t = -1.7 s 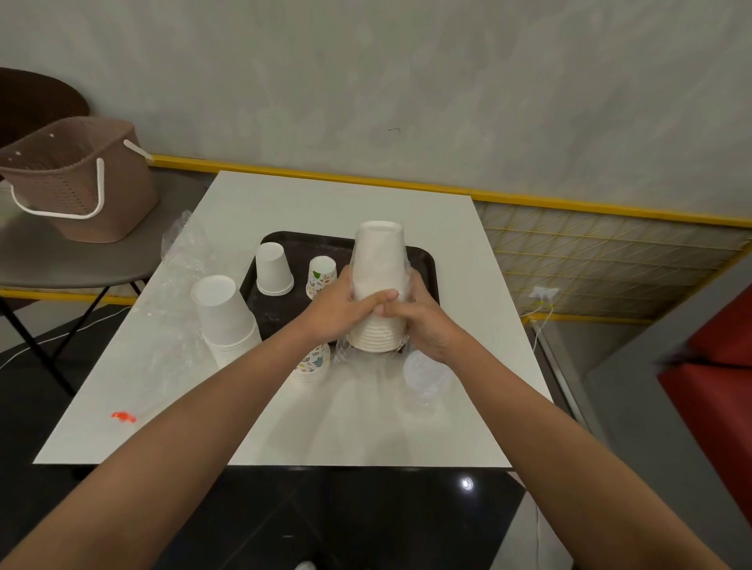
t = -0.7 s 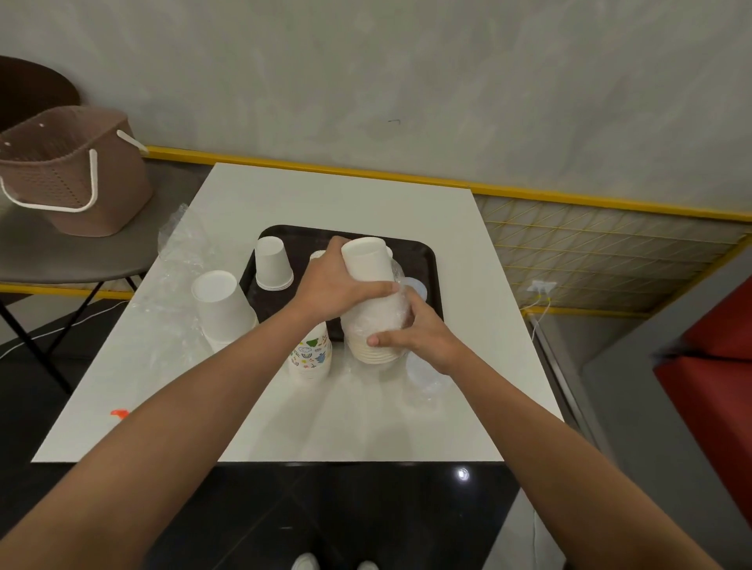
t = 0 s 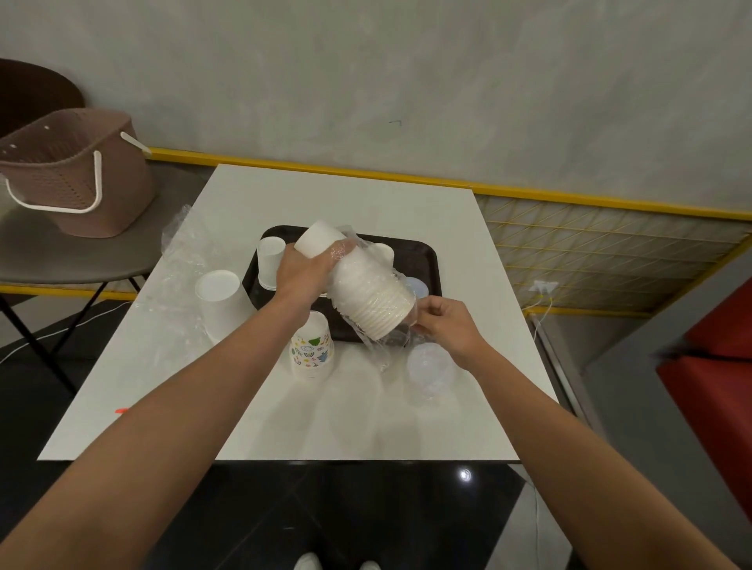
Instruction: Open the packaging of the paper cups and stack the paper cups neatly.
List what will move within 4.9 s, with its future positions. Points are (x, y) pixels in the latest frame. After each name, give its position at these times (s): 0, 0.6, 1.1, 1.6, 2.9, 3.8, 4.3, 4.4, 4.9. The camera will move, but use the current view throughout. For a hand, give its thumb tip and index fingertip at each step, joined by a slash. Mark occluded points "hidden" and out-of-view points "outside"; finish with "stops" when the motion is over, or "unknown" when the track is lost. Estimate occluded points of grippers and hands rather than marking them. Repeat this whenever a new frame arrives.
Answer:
tall stack of off-white paper cups: (356, 281) (351, 268) (344, 265) (329, 264) (363, 308) (373, 350) (363, 351) stops
clear plastic cup wrapper: (377, 310) (395, 289) (405, 284) (399, 292) (453, 300) (443, 295) (414, 254) (409, 252) (312, 211)
left hand: (358, 235)/(325, 241) (336, 223)/(303, 241) (324, 224)/(295, 246) (307, 225)/(286, 252) (381, 278)/(336, 249) (393, 341)/(372, 306) (432, 293)/(392, 224) (423, 271)/(387, 220) (312, 216)/(302, 182)
right hand: (409, 318)/(404, 313) (419, 273)/(405, 280) (430, 273)/(424, 269) (423, 253)/(438, 245) (478, 287)/(498, 282) (463, 281)/(477, 271) (430, 246)/(437, 231) (414, 244)/(416, 232) (329, 192)/(320, 197)

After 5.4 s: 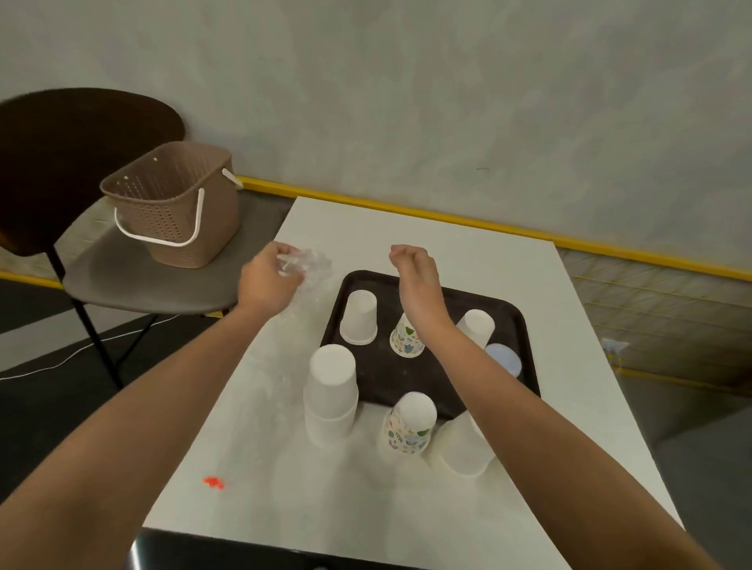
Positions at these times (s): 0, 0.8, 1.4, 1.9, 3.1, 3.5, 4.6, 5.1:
clear plastic cup wrapper: (301, 267) (278, 293) (223, 300) (232, 307) stops
stack of translucent plastic cups: (533, 469) (533, 469) (533, 469) (533, 469) (533, 469) (537, 462) (588, 411) (574, 397)
long clear plastic cup wrapper: (600, 524) (600, 524) (600, 524) (600, 524) (600, 524) (603, 485) (678, 476) (685, 505)
left hand: (298, 269)/(293, 255) (311, 310)/(293, 284) (284, 313)/(254, 288) (300, 319)/(278, 312) (531, 362)/(510, 320) (577, 462)/(568, 409) (655, 453)/(591, 394) (612, 388)/(556, 344)
right hand: (394, 252)/(390, 247) (348, 275)/(353, 272) (384, 291)/(388, 287) (374, 303)/(378, 298) (547, 365)/(545, 352) (549, 456)/(565, 429) (640, 397)/(589, 393) (616, 400)/(626, 404)

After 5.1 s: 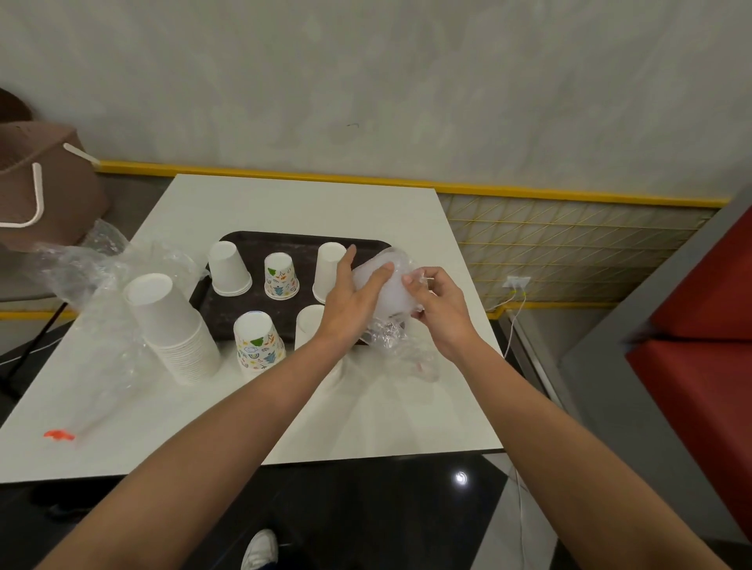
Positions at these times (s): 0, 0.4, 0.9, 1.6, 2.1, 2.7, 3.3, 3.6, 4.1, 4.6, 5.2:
stack of translucent plastic cups: (387, 288) (385, 287) (373, 275) (379, 275) (380, 284) (379, 283) (380, 285) (382, 291) (373, 286) (379, 289) (403, 306)
long clear plastic cup wrapper: (392, 317) (383, 324) (380, 315) (376, 298) (374, 294) (368, 282) (365, 292) (372, 282) (355, 277) (357, 271) (347, 263)
left hand: (386, 262)/(356, 242) (372, 261)/(368, 262) (345, 254)/(352, 249) (354, 244)/(351, 239) (378, 263)/(366, 252) (349, 244)/(351, 253) (345, 248)/(338, 257) (377, 257)/(371, 256) (329, 252)/(329, 250) (337, 245)/(333, 246) (315, 245)/(311, 235)
right hand: (404, 277)/(411, 278) (422, 256)/(416, 269) (402, 275)/(394, 268) (399, 271)/(389, 259) (385, 281)/(380, 268) (389, 282)/(385, 267) (387, 283)/(386, 263) (386, 282)/(384, 263) (377, 289)/(371, 266) (386, 289)/(389, 267) (409, 306)/(412, 292)

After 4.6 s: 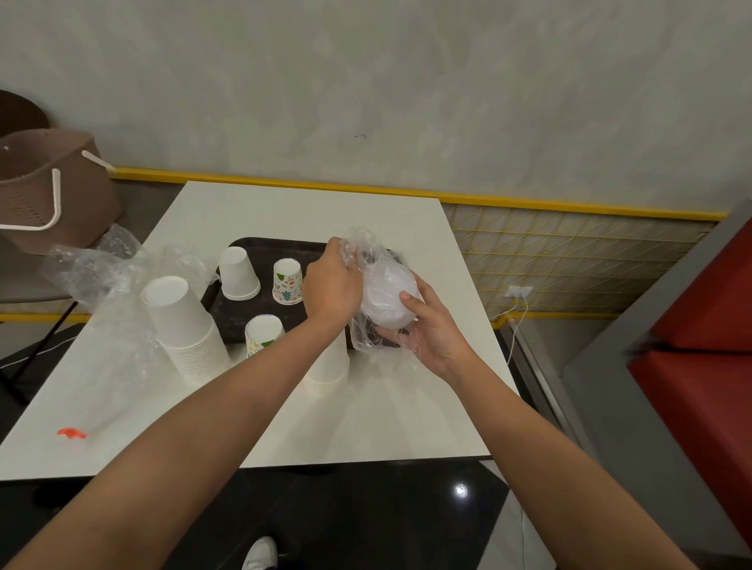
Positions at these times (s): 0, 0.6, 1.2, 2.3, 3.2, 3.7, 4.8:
stack of translucent plastic cups: (389, 294) (411, 311) (390, 358) (375, 376) stops
long clear plastic cup wrapper: (368, 276) (359, 269) (339, 234) (351, 268) (361, 268) (341, 252) (174, 204)
left hand: (348, 251)/(344, 252) (327, 250)/(323, 241) (287, 203)/(284, 200) (307, 234)/(304, 232) (317, 231)/(320, 238) (306, 233)/(303, 215) (155, 209)/(156, 197)
right hand: (394, 294)/(397, 273) (416, 311)/(418, 298) (385, 377)/(392, 335) (383, 398)/(366, 354) (361, 386)/(381, 336) (328, 279)/(357, 251) (180, 211)/(194, 191)

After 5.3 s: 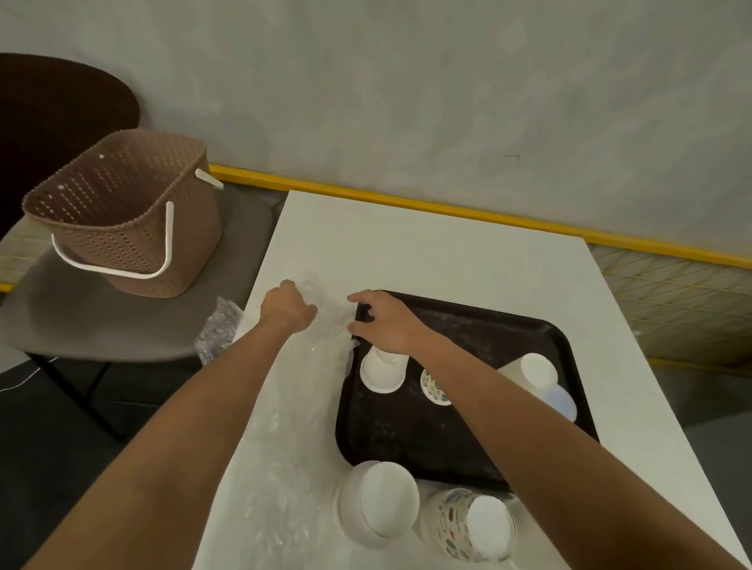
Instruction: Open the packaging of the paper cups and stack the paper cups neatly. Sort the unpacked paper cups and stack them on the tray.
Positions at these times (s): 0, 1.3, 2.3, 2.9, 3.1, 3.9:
long clear plastic cup wrapper: (317, 303) (302, 291) stops
short stack of white paper cups: (383, 502) (383, 502) (382, 506) (394, 498) (397, 463) (406, 307)
left hand: (313, 305)/(289, 289) (353, 379)/(338, 332) (399, 545)/(376, 457) (411, 543)/(388, 440) (407, 489)/(388, 409) (418, 325)/(393, 272)
right hand: (348, 323)/(348, 295) (410, 392)/(404, 363) (379, 549)/(377, 465) (384, 512)/(382, 430) (385, 472)/(389, 394) (400, 312)/(418, 259)

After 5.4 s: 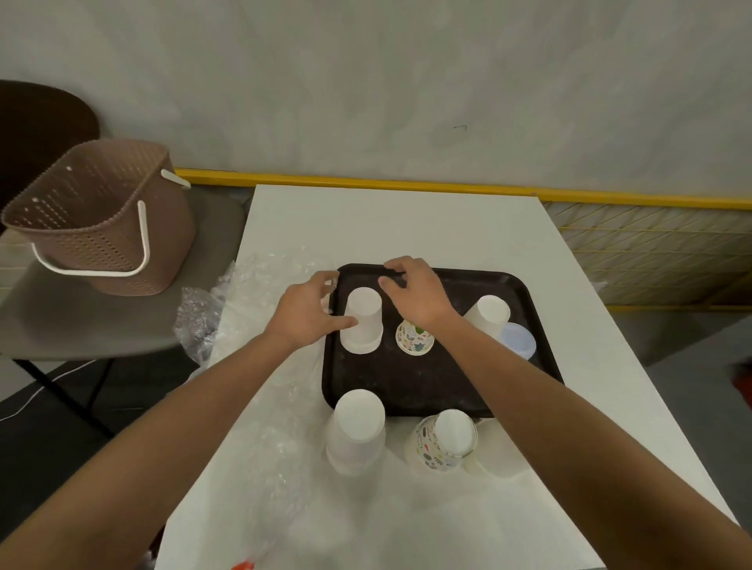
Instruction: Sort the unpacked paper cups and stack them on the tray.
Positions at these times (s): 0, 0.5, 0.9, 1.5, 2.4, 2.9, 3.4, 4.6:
short stack of white paper cups: (357, 428) (357, 428) (357, 406) (357, 403) (361, 377) (359, 305) (364, 265) (363, 310)
left hand: (359, 320)/(335, 273) (370, 369)/(360, 326) (367, 463)/(358, 388) (376, 461)/(352, 399) (378, 427)/(356, 375) (381, 344)/(355, 298) (381, 276)/(358, 246) (371, 326)/(339, 270)
right hand: (382, 275)/(384, 262) (364, 319)/(362, 315) (346, 415)/(345, 377) (361, 459)/(347, 402) (362, 410)/(346, 353) (360, 321)/(352, 259) (363, 256)/(375, 215) (366, 299)/(385, 261)

